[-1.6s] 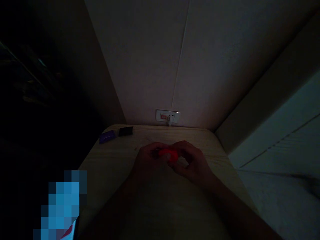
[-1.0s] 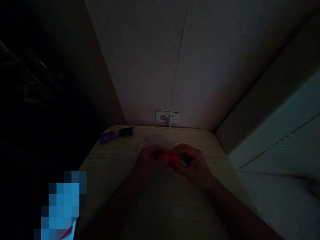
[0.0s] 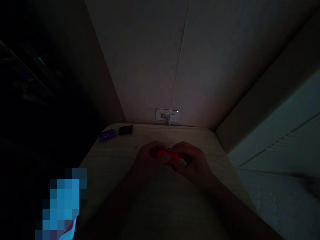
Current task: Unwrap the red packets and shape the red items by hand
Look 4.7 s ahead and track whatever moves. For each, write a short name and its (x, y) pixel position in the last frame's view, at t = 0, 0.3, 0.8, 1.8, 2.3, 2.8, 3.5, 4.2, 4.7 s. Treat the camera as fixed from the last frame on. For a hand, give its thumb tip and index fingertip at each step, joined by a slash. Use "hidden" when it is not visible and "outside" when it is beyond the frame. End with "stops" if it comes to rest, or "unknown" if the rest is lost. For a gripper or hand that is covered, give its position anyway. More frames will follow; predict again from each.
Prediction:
red clay piece (flattened disc): (173, 157) (175, 155) (176, 154) (183, 143) (176, 145) (175, 148) (174, 148) (172, 148) (168, 147)
red clay lump: hidden hidden (163, 157) (150, 143) (143, 140) (146, 143) (143, 142) stops
left hand: (172, 156)/(167, 152) (172, 155)/(168, 152) (175, 161)/(169, 153) (155, 141)/(151, 139) (147, 140)/(146, 136) (149, 143)/(148, 140) (147, 140)/(146, 138) (148, 138)/(147, 133) (171, 152)/(170, 142)
right hand: (168, 164)/(168, 154) (170, 162)/(173, 153) (170, 157)/(171, 153) (181, 142)/(183, 139) (176, 144)/(176, 140) (174, 147)/(174, 143) (174, 148)/(174, 143) (172, 150)/(172, 142) (174, 152)/(174, 143)

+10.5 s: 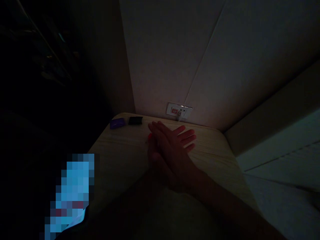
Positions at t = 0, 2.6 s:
right hand: (153, 154)/(149, 127) (156, 146)/(160, 118)

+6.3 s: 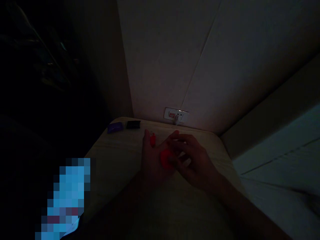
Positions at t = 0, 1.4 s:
red clay piece (flattened disc): (166, 159) (185, 151)
left hand: (149, 127)/(179, 131) (187, 147)/(185, 145)
right hand: (171, 157)/(168, 143) (188, 148)/(186, 147)

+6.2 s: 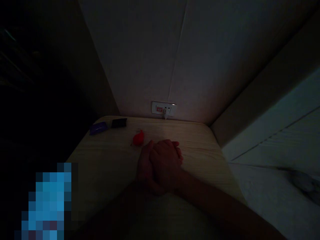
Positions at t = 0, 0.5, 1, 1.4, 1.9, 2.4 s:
red clay piece (flattened disc): hidden hidden hidden (156, 159) (163, 155) (168, 140)

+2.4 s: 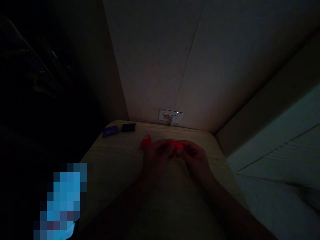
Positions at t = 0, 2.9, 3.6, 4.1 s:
red clay piece (flattened disc): (175, 146) (162, 160) (163, 157) (153, 151)
left hand: (176, 144)/(175, 142) (146, 135)/(163, 135) (146, 135)/(167, 133) (144, 134)/(162, 133)
right hand: (176, 149)/(177, 144) (168, 139)/(155, 137) (166, 158)/(158, 154) (160, 159)/(155, 154)

